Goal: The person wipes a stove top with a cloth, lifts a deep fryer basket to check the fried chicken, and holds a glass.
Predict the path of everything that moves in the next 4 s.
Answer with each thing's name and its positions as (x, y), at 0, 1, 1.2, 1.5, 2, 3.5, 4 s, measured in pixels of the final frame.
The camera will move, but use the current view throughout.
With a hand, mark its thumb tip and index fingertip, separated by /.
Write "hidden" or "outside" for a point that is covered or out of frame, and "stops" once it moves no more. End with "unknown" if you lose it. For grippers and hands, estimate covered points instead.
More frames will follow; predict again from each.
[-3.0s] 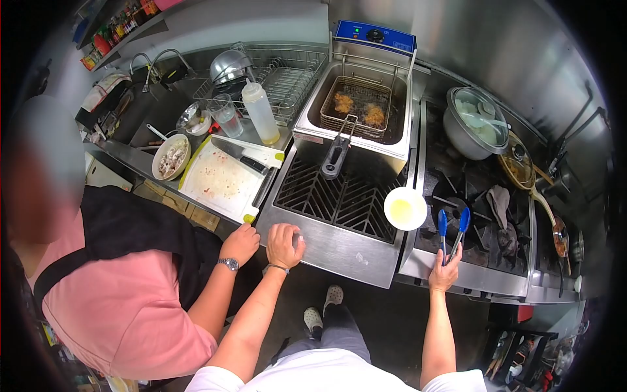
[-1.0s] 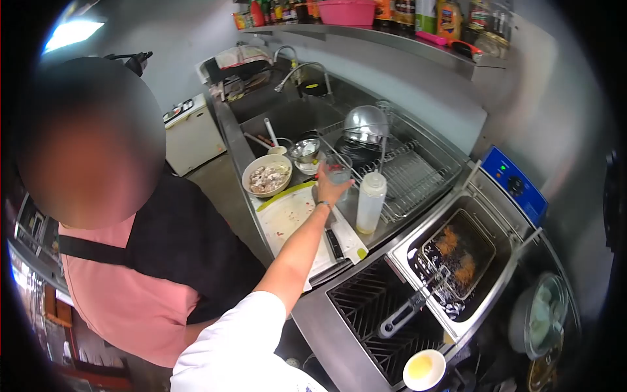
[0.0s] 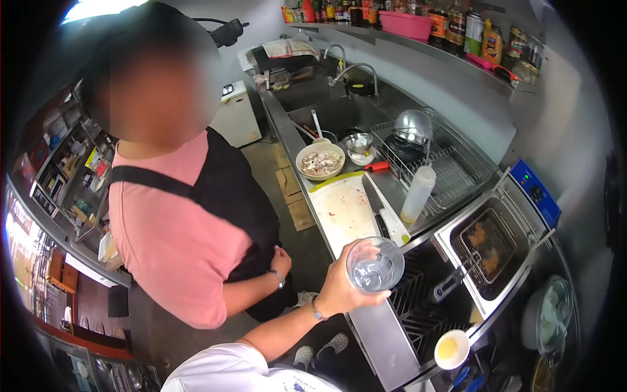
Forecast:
clear drinking glass: (373, 267) (174, 379) (147, 355) (132, 324) (112, 302) (68, 299) (65, 297)
blue-tipped metal tongs: (468, 380) (459, 389) (460, 387) (462, 387) (460, 388) outside outside
left hand: (387, 294)/(368, 242) outside outside (161, 389)/(82, 357) unknown

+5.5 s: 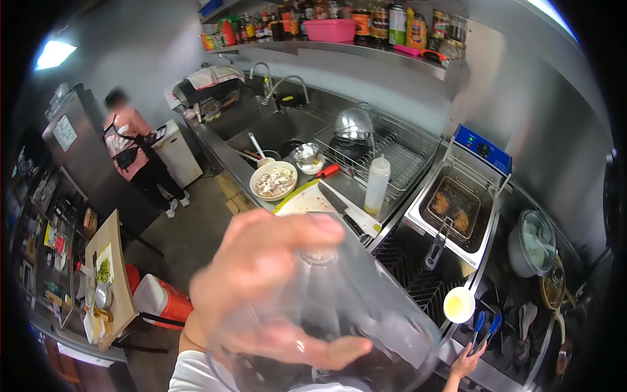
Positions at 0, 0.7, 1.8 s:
clear drinking glass: (321, 309) (348, 163) (399, 169)
left hand: (360, 341)/(293, 242) (357, 166)/(333, 155) (444, 240)/(447, 251)

